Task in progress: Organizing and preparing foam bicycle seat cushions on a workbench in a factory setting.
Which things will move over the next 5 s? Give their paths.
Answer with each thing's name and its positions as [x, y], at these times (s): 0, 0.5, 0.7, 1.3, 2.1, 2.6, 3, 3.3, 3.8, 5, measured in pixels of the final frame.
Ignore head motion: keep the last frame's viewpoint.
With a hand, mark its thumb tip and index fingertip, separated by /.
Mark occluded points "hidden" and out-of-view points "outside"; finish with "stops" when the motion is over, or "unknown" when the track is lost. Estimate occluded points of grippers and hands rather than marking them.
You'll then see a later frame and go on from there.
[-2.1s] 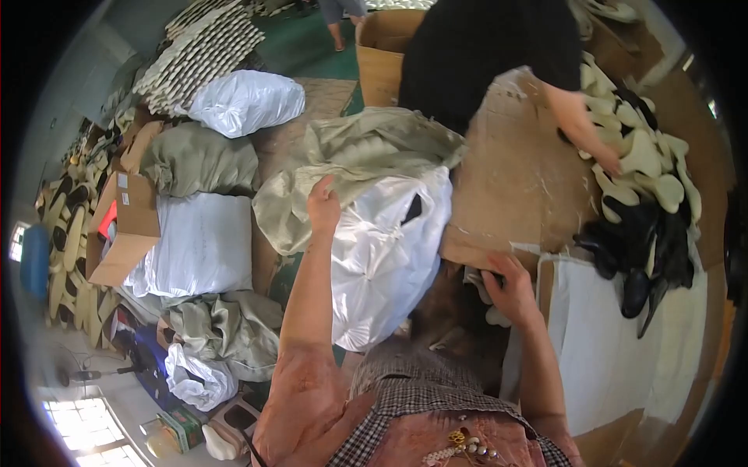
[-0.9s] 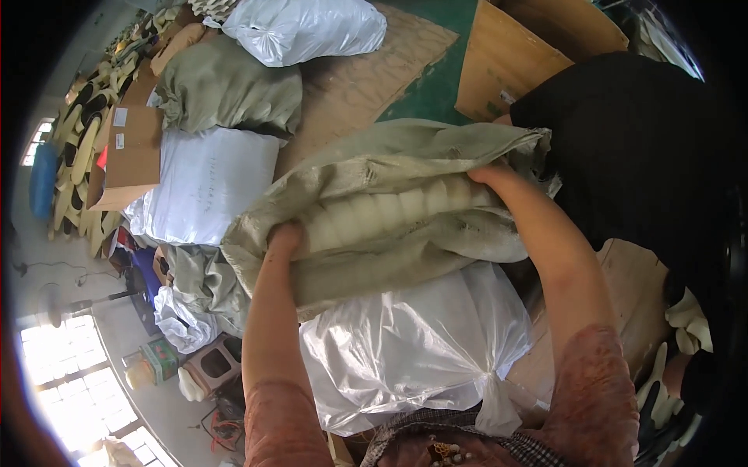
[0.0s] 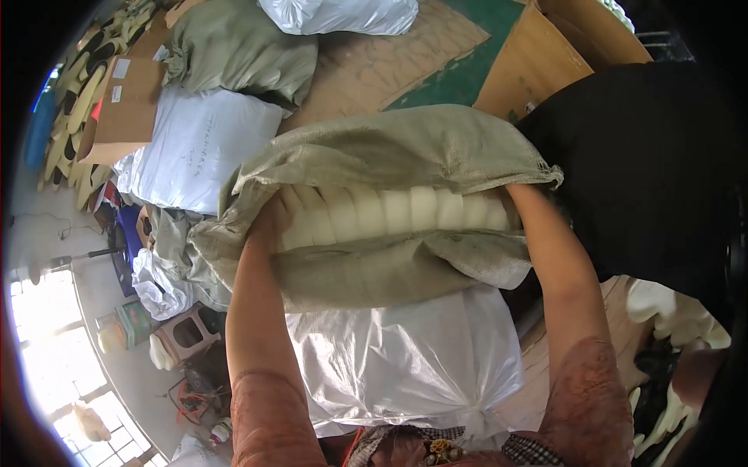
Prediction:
green woven sack: [380, 204] [341, 194] [389, 190] [374, 193] [345, 251] stops
long stack of foam seat cushions: [392, 212] [349, 207] [395, 205] [379, 202] [305, 244] outside outside outside outside outside
left hand: [277, 194]/[251, 187] [259, 192]/[245, 178] [282, 191]/[260, 180] [276, 188]/[264, 186] [181, 228]/[126, 202] unknown

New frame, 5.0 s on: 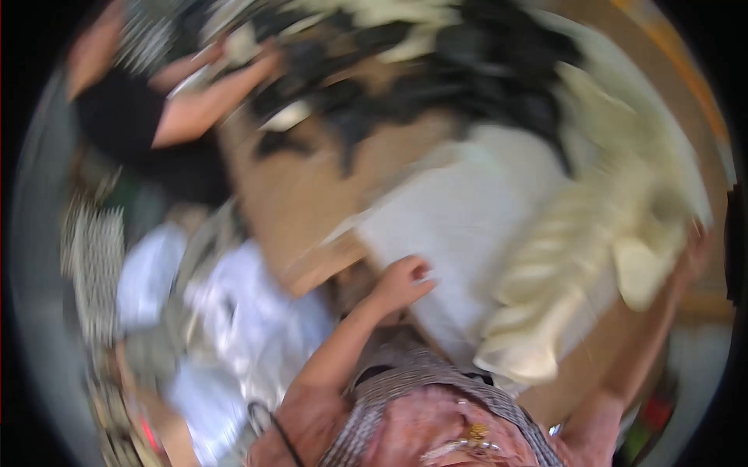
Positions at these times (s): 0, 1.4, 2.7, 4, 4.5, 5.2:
green woven sack: [205, 263] [211, 296] [239, 293] [216, 292] [220, 289] [204, 302]
long stack of foam seat cushions: hidden [208, 288] [241, 288] [208, 295] [209, 294] [198, 314]
left hand: [439, 283]/[434, 270] [223, 307]/[222, 300] [233, 334]/[230, 333] [221, 325]/[211, 330] [217, 328]/[205, 325] [202, 348]/[192, 337]
right hand: [701, 246]/[705, 236] [205, 268]/[205, 265] [255, 242]/[257, 231] [217, 256]/[206, 253] [216, 258]/[201, 259] [216, 282]/[206, 283]

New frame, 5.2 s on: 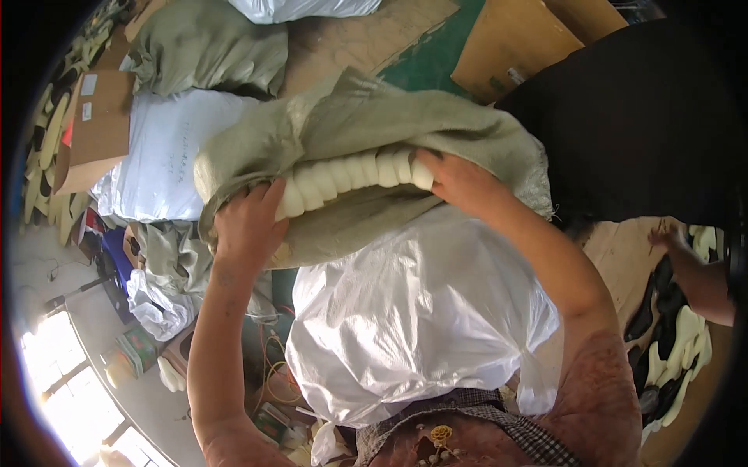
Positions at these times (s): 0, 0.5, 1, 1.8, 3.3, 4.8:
green woven sack: [374, 163] [288, 238] stops
long stack of foam seat cushions: [351, 175] [336, 310] hidden outside outside outside
left hand: [278, 222]/[281, 183] [194, 384]/[171, 369] unknown
right hand: [434, 182]/[421, 157] [467, 318]/[471, 300] unknown

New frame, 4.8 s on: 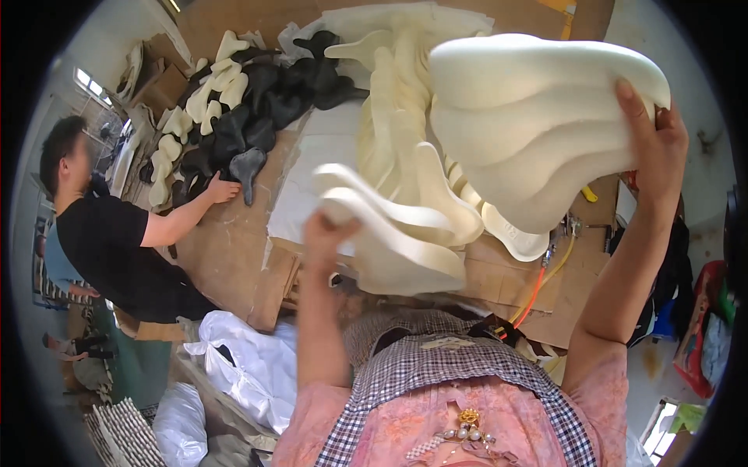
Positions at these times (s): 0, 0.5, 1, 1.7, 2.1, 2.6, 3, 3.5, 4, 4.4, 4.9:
short stack of foam seat cushions: [392, 233] [282, 186] hidden hidden hidden hidden hidden hidden hidden hidden hidden
short stack of foam seat cushions: [538, 126] [333, 163] [347, 168] [319, 162] [307, 132] [307, 132] [307, 132] hidden hidden hidden hidden
metal spray gun: [566, 228] [566, 228] [566, 228] [559, 221] [580, 255] [381, 250] [390, 266] [380, 244] [339, 221] [368, 223] [360, 223]
cream foam seat cushion: hidden hidden hidden [312, 180] [334, 164] [351, 166] [355, 165] [219, 99] [246, 140] stops
cream foam seat cushion: hidden hidden hidden hidden hidden [305, 126] [305, 126] [323, 149] [299, 143] [320, 36] [259, 87]
left hand: [360, 221]/[349, 200] [268, 143]/[267, 127] [343, 181]/[323, 137] [312, 177]/[300, 164] [304, 163]/[293, 151] [318, 164]/[317, 160] [316, 155]/[316, 153] [302, 154]/[294, 143] [299, 158]/[298, 144] [289, 92]/[300, 94] [341, 112]/[346, 102]
right hand: [616, 85]/[625, 80] [339, 107]/[360, 93] [322, 106]/[339, 105] [555, 238]/[570, 222] [565, 271]/[572, 244] [375, 281]/[399, 229] [378, 295]/[404, 244] [371, 276]/[388, 228] [330, 253]/[357, 206] [347, 249]/[381, 209] [339, 240]/[369, 209]

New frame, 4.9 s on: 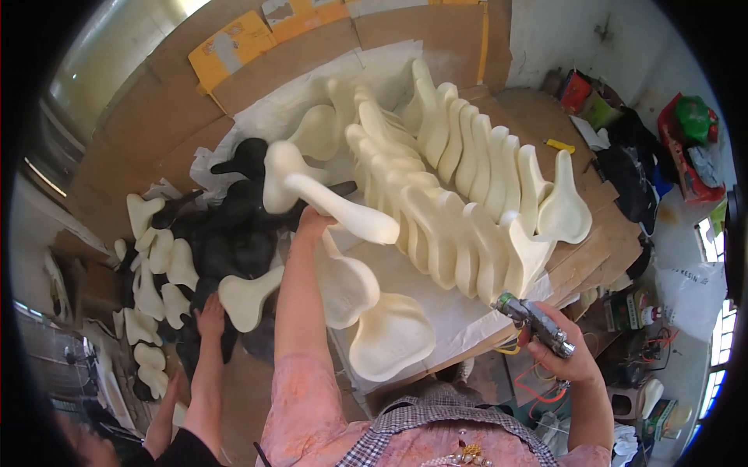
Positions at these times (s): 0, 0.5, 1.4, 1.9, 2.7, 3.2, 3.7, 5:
metal spray gun: [535, 323] [544, 329] [528, 357] [579, 345] [568, 377] [574, 374] [508, 315] [450, 294]
cream foam seat cushion: [284, 175] [284, 175] [284, 175] [284, 175] [284, 175] [284, 175] [326, 237] [207, 277]
cream foam seat cushion: [345, 210] [354, 212] [157, 317] [167, 412] [167, 412] hidden hidden hidden
cream foam seat cushion: [345, 286] [345, 286] [352, 277] [373, 277] [194, 262] [179, 306] [179, 306] hidden
cream foam seat cushion: [392, 336] [392, 336] [392, 336] [392, 336] [390, 320] [216, 266] [216, 266] hidden
cream foam seat cushion: hidden hidden [361, 338] hidden hidden [376, 308] [380, 328] [380, 328]
cream foam seat cushion: [316, 132] [316, 132] [316, 132] [316, 132] [316, 132] [316, 132] [316, 132] [302, 146]
left hand: [331, 222]/[326, 208] [333, 212]/[329, 202] [325, 287]/[321, 286] [337, 296]/[332, 302] [373, 352]/[366, 343] [354, 336]/[345, 329] [307, 259]/[313, 263] [298, 149]/[292, 157]
right hand: [527, 350]/[527, 307] [532, 364]/[540, 312] [518, 398]/[516, 344] [572, 388]/[575, 338] [571, 409]/[561, 377] [580, 404]/[569, 372] [505, 342]/[496, 301] [433, 304]/[429, 272]

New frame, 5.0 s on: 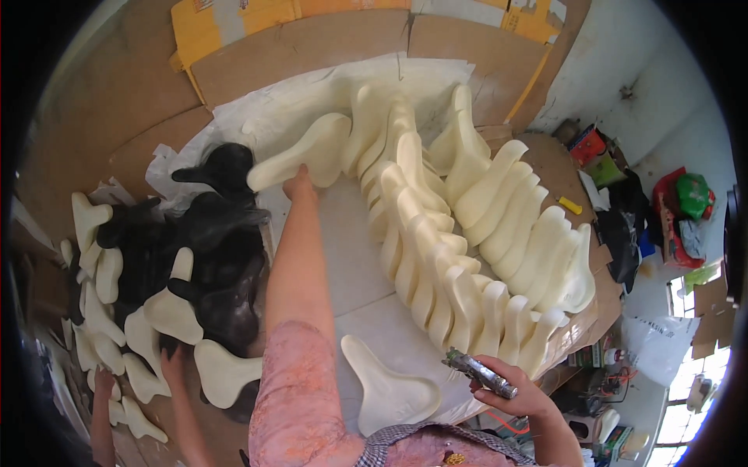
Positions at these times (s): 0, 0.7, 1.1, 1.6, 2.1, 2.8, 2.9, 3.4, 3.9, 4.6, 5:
metal spray gun: [482, 374] [579, 417] [575, 446] [599, 450] [627, 441] [638, 414] [640, 409] [645, 385] [643, 366] [622, 340] [610, 346]
cream foam seat cushion: [310, 154] [340, 303] [279, 268] [257, 278] stops
cream foam seat cushion: hidden hidden hidden hidden [500, 312] [493, 314] [506, 314] [225, 381] hidden hidden hidden
cream foam seat cushion: hidden hidden hidden hidden hidden hidden hidden [483, 309] [223, 363] hidden hidden
cream foam seat cushion: hidden hidden hidden hidden hidden hidden hidden hidden [455, 293] [273, 385] [273, 385]
cream foam seat cushion: hidden hidden hidden hidden hidden hidden hidden hidden hidden [338, 205] [224, 325]
cream foam seat cushion: hidden hidden hidden hidden hidden hidden hidden hidden hidden [444, 267] [430, 246]
left hand: [306, 159]/[295, 166] [315, 312]/[307, 310] [358, 394]/[351, 382] [320, 408]/[319, 399] [516, 343]/[505, 331] [483, 345]/[474, 334] [489, 345]/[478, 335] [470, 335]/[451, 328] [439, 322]/[425, 316] [379, 287]/[369, 278] [381, 283]/[364, 275]
right hand: [477, 397]/[475, 361] [565, 444]/[574, 404] [569, 465]/[570, 436] outside/[598, 434] [620, 456]/[630, 430] [631, 432]/[639, 403] [632, 427]/[640, 399] [639, 403]/[643, 372] [635, 388]/[640, 357] [619, 358]/[619, 331] [606, 363]/[607, 333]

